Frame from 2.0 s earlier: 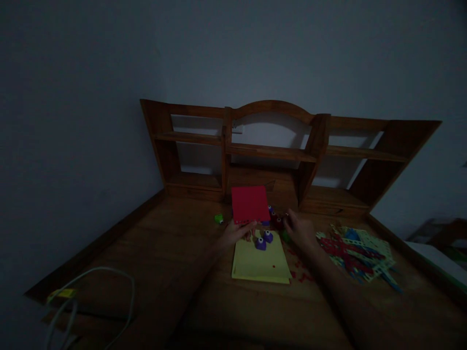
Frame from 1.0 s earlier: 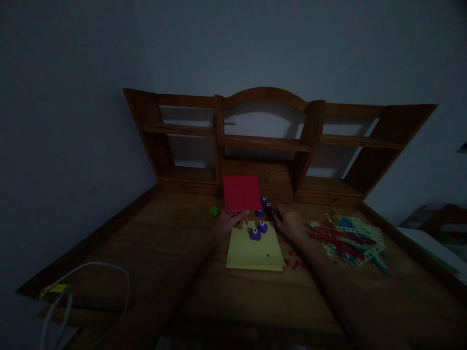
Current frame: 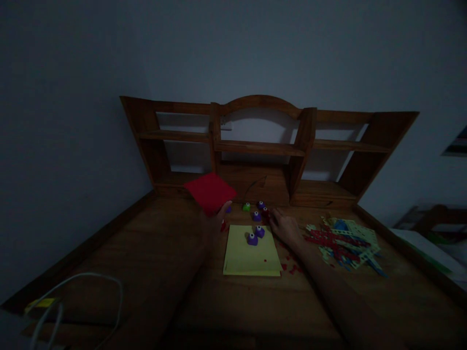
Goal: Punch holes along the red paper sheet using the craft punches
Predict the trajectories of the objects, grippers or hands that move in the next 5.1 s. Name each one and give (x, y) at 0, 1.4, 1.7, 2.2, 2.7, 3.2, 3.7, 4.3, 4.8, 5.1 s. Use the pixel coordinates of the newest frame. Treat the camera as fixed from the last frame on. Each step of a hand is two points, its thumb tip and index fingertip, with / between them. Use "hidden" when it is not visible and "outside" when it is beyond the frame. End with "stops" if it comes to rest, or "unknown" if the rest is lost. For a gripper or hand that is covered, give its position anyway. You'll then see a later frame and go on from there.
red paper sheet: (211, 193) (227, 198) (228, 198) (225, 197) (222, 195) (219, 200) (226, 194) (206, 195) (215, 189) (223, 192)
green craft punch: (278, 229) (278, 229) (278, 229) (278, 229) (278, 229) (278, 229) (278, 229) (278, 229) (277, 228) (271, 210)
left hand: (229, 203)/(227, 208) (234, 207)/(233, 218) (236, 209)/(235, 214) (230, 205)/(229, 219) (227, 203)/(228, 219) (215, 203)/(217, 207) (225, 203)/(224, 211) (216, 199)/(218, 199) (224, 199)/(226, 205) (232, 203)/(232, 208)
right hand: (272, 218)/(271, 214) (272, 218)/(271, 214) (272, 218)/(270, 215) (271, 218)/(270, 214) (272, 218)/(270, 214) (285, 210)/(283, 207) (296, 207)/(293, 206) (288, 209)/(285, 208) (276, 229)/(282, 231) (271, 215)/(274, 211)

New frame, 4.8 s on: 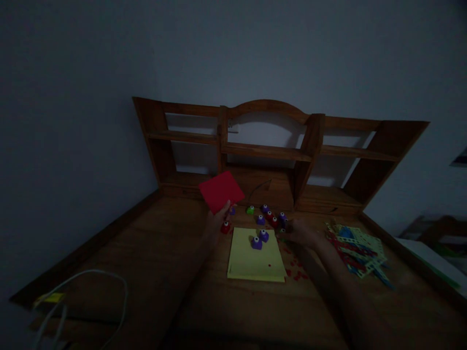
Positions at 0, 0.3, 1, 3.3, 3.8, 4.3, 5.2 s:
red paper sheet: (221, 192) (229, 195) (239, 198) (244, 209) stops
green craft punch: (281, 233) (276, 214) (259, 223) (261, 225) (262, 226) stops
left hand: (230, 202)/(232, 208) (237, 206)/(237, 211) (247, 213)/(247, 219) (255, 225)/(249, 233) unknown
right hand: (280, 234)/(286, 236) (276, 219)/(279, 216) (259, 227)/(261, 219) (265, 227)/(264, 223) (264, 227)/(264, 223) (264, 227)/(262, 226) (263, 228)/(264, 230)

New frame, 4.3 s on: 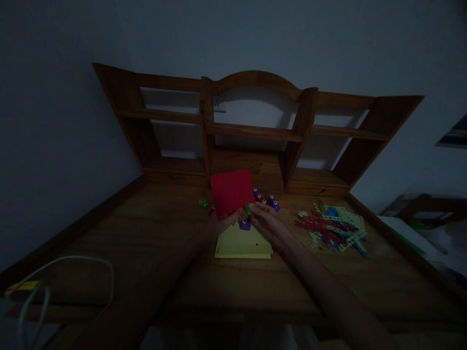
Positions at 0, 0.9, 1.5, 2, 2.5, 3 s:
green craft punch: (248, 209) (249, 211) (250, 210) (247, 211) (243, 213) (257, 205)
left hand: (243, 211)/(238, 219) (243, 213)/(239, 218) (245, 210)/(244, 204) unknown
right hand: (250, 208)/(249, 207) (250, 209)/(250, 212) (250, 209)/(250, 211) (246, 213)/(245, 210) (247, 209)/(244, 212) (261, 196)/(252, 206)

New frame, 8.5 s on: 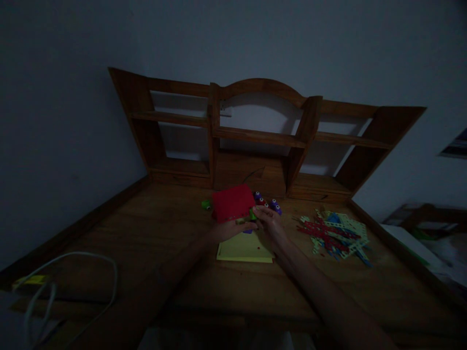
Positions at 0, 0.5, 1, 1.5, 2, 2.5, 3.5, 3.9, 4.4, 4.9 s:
red paper sheet: (233, 203) (233, 194) (228, 191) (226, 188) (226, 190) (236, 208) (232, 181) (229, 183) (231, 184) (237, 187)
green craft punch: (252, 214) (249, 212) (253, 209) (265, 207) (263, 209) (267, 207) (260, 218) stops
left hand: (256, 224)/(255, 226) (245, 206)/(247, 215) (238, 199)/(243, 208) (237, 198)/(239, 208) (237, 199)/(237, 211) (241, 203)/(237, 219) (231, 197)/(230, 209) (238, 201)/(236, 205) (241, 204)/(238, 208) (243, 207)/(240, 211)
right hand: (254, 210)/(254, 210) (253, 212)/(251, 209) (258, 205)/(253, 210) (268, 200)/(259, 205) (265, 203)/(262, 212) (270, 198)/(266, 205) (260, 212)/(256, 213) (264, 216)/(258, 215) (265, 212)/(259, 212) (266, 211)/(260, 211)

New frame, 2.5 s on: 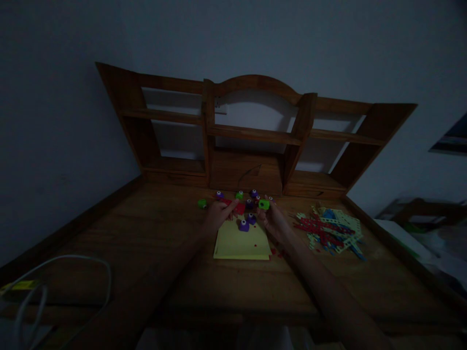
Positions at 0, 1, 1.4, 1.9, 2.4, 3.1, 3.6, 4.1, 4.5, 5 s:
red paper sheet: (232, 206) (228, 179) (225, 181) (227, 182) (233, 185) (234, 184) (231, 182) (226, 180) (229, 181) (229, 183)
green craft punch: (263, 204) (256, 216) stops
left hand: (237, 202)/(234, 218) (228, 196)/(226, 208) (234, 200)/(233, 204) (237, 202)/(235, 207) (240, 205)/(237, 209) (240, 203)/(235, 212) (235, 200)/(231, 215) (231, 195)/(228, 209) (227, 192)/(228, 205) (228, 193)/(230, 205)
right hand: (266, 196)/(262, 202) (256, 210)/(253, 211) (260, 214)/(255, 213) (261, 210)/(256, 209) (262, 209)/(257, 209) (263, 206)/(258, 205) (260, 205)/(257, 206) (285, 199)/(282, 193) (262, 203)/(262, 192) (256, 197)/(259, 196)

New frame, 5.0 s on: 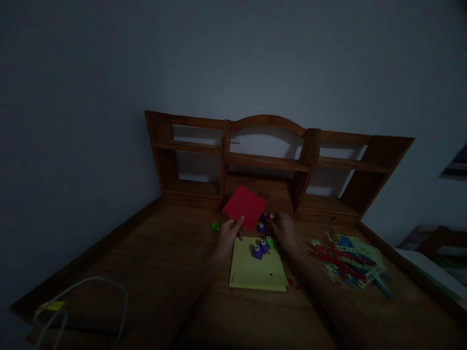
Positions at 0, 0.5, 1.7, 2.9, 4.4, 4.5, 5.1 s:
red paper sheet: (244, 207) (248, 210) (248, 222) (251, 214) (253, 218) (253, 218) (252, 222)
red craft punch: (271, 219) (278, 229) (272, 233) (268, 234) (265, 238) stops
left hand: (244, 217)/(244, 229) (252, 223)/(250, 236) (258, 233)/(253, 248) (257, 231)/(256, 244) (259, 235)/(258, 246) (260, 235)/(258, 246) (261, 239)/(257, 253)
right hand: (269, 221)/(272, 220) (277, 231)/(277, 223) (275, 231)/(272, 230) (271, 233)/(268, 232) (268, 237)/(265, 235) (268, 237)/(265, 235) (266, 238)/(265, 241)

